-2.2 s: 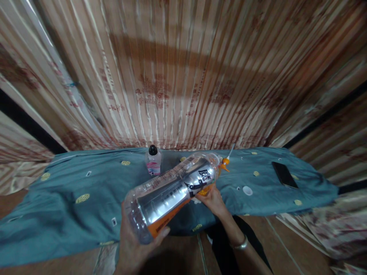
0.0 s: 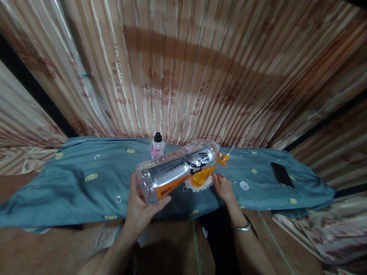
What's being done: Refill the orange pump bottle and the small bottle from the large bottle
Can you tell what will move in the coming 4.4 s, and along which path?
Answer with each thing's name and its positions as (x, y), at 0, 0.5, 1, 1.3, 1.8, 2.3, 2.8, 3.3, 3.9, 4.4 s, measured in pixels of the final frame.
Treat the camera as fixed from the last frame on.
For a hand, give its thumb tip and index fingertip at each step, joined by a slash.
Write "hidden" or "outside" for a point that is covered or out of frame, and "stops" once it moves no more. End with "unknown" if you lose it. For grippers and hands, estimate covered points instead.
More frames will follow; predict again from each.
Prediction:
left hand: (170, 193)/(148, 170) (169, 192)/(148, 169) (169, 192)/(148, 169) (169, 191)/(148, 169) (167, 190)/(148, 166) (165, 187)/(147, 165) stops
right hand: (213, 175)/(211, 180) (210, 176)/(213, 164) (197, 181)/(205, 163) (195, 179)/(203, 165) stops

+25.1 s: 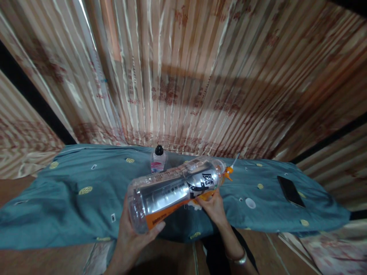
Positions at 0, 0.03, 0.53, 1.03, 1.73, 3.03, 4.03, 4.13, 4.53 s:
large clear bottle with silver and orange label: (175, 192) (175, 192) (174, 192) (175, 191) (176, 191) (173, 189) (180, 187) stops
left hand: (162, 211)/(139, 186) (162, 210)/(139, 186) (163, 213)/(139, 187) (163, 212)/(145, 188) (163, 212)/(144, 186) (158, 210)/(135, 178) (163, 207)/(155, 189) (163, 208)/(156, 189) (172, 217)/(157, 195)

